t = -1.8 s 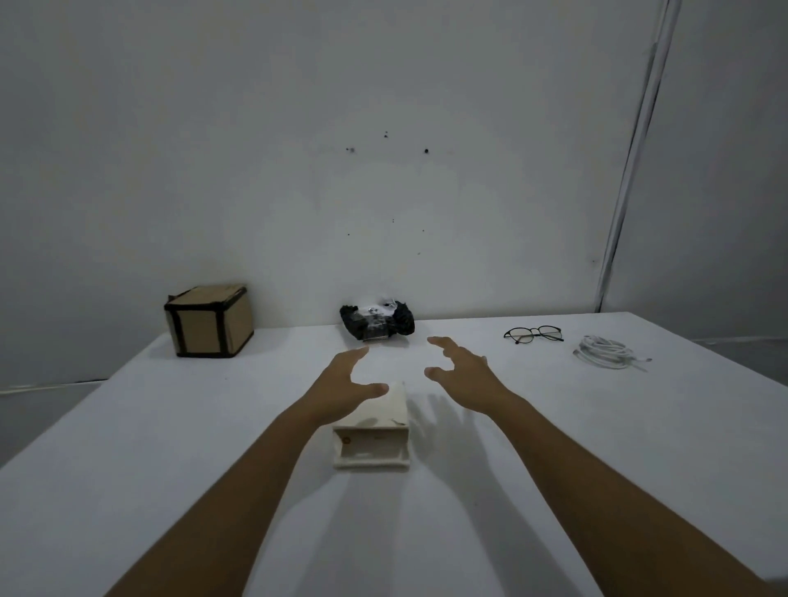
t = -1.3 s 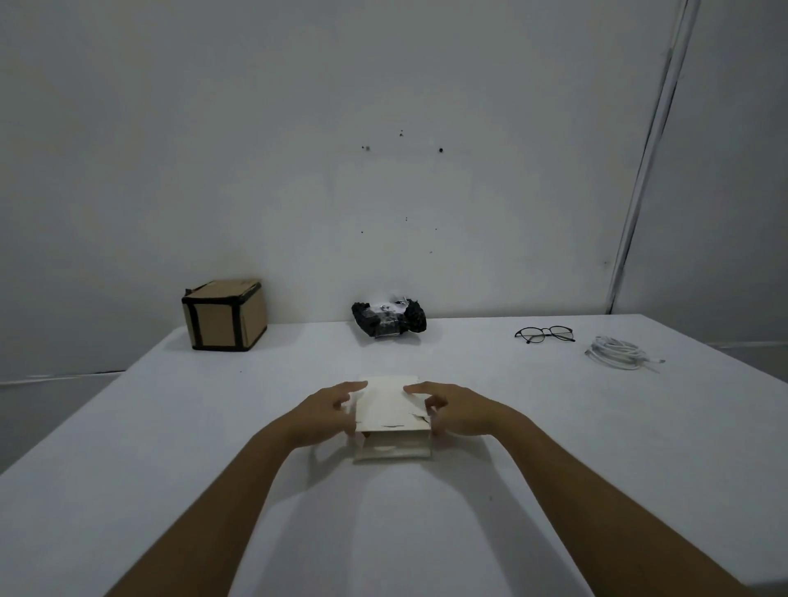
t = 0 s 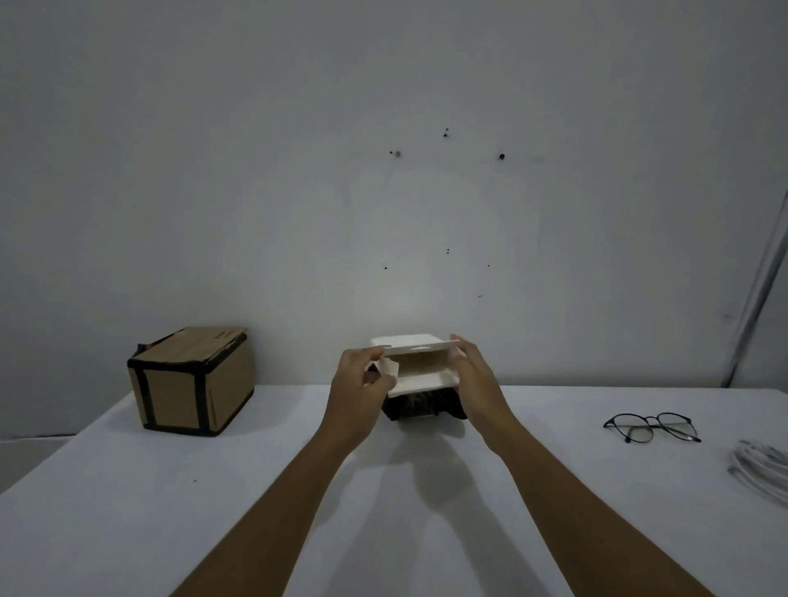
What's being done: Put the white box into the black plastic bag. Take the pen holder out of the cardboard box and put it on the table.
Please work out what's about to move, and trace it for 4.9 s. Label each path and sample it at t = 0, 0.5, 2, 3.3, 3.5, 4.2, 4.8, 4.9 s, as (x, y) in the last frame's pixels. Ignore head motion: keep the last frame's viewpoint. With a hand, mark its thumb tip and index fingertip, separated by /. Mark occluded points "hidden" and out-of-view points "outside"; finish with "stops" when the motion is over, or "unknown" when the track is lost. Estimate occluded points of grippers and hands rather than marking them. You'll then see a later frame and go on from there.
small white box: (416, 364) (410, 378) stops
cardboard box with black tape: (193, 380) (193, 380) (192, 381) (366, 495) (420, 542) (473, 574) (469, 564) (469, 564)
left hand: (389, 369)/(391, 348) (390, 385)/(388, 359) (165, 354)/(164, 339) (313, 473)/(320, 441) (368, 527)/(372, 492) (515, 566)/(465, 474) (502, 548)/(447, 467) (502, 548)/(448, 467)
right hand: (456, 348)/(445, 335) (432, 371)/(430, 357) (195, 371)/(208, 340) (407, 467)/(406, 411) (474, 513)/(460, 450) (542, 530)/(519, 486) (528, 514)/(502, 470) (528, 517)/(498, 471)

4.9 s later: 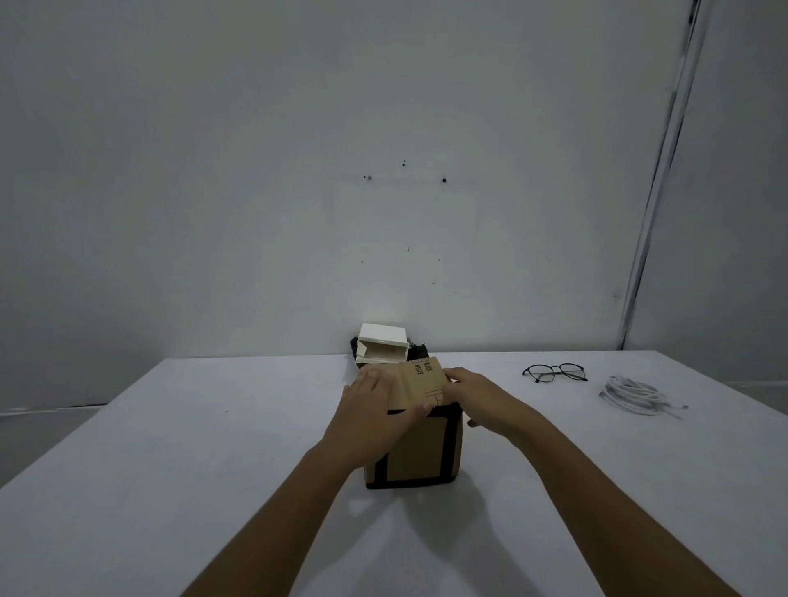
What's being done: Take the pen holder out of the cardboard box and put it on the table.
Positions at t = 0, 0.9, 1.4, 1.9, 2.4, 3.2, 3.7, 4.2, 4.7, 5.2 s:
black mesh pen holder: hidden hidden hidden hidden (398, 393) (398, 393) (400, 388) (403, 384) (402, 380) (418, 341)
left hand: (426, 399)/(400, 370) (425, 392)/(410, 366) (407, 387)/(401, 366) (397, 379)/(400, 368) (320, 394)/(282, 338) (386, 381)/(398, 379) (397, 394)/(407, 387) (391, 403)/(408, 366) (394, 409)/(394, 350) (405, 341)/(391, 296)
right hand: (441, 385)/(429, 371) (433, 390)/(390, 366) (415, 387)/(405, 380) (409, 384)/(403, 371) (415, 395)/(403, 364) (411, 394)/(401, 380) (413, 397)/(414, 379) (409, 404)/(417, 388) (405, 404)/(416, 359) (416, 343)/(433, 297)

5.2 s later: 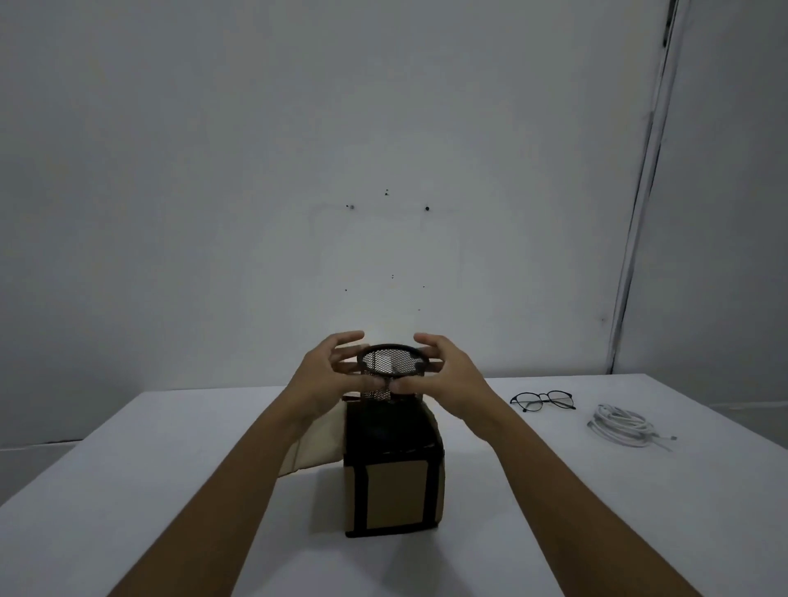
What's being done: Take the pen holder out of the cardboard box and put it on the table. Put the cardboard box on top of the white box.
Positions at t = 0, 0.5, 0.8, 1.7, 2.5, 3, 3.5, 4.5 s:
black mesh pen holder: (393, 383) (466, 355) (490, 360) (484, 380) stops
left hand: (379, 383)/(366, 334) (461, 346)/(443, 313) (488, 355)/(472, 326) (483, 371)/(475, 353) (467, 369)/(460, 341) (422, 388)/(417, 352) (337, 455)/(336, 460) (365, 506)/(342, 425)
right hand: (390, 385)/(409, 334) (476, 342)/(483, 309) (501, 352)/(504, 323) (496, 371)/(494, 357) (482, 357)/(501, 323) (435, 381)/(456, 335) (402, 468)/(413, 404) (406, 501)/(415, 463)

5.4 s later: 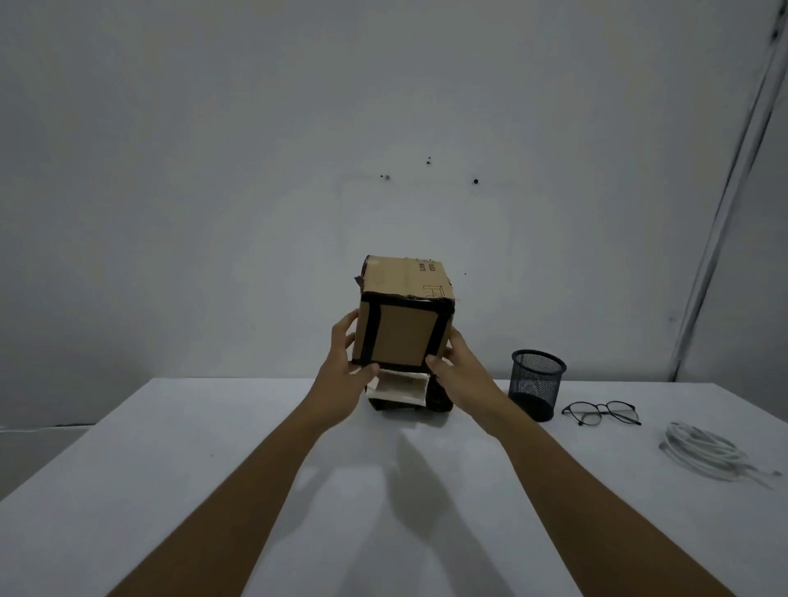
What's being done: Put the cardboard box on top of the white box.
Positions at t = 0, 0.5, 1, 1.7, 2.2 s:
small white box: (400, 388) (400, 388) (399, 396) (274, 401) (190, 404)
black plastic bag: (411, 404) (411, 404) (409, 403) (275, 411) (188, 413)
cardboard box with black tape: (405, 315) (409, 329) (405, 345) (288, 347) (207, 347)
left hand: (377, 360)/(359, 307) (385, 364)/(374, 331) (382, 364)/(370, 345) (253, 372)/(252, 372) (170, 371)/(168, 362)
right hand: (428, 352)/(436, 315) (423, 360)/(426, 334) (414, 367)/(415, 359) (292, 372)/(304, 363) (211, 374)/(230, 361)

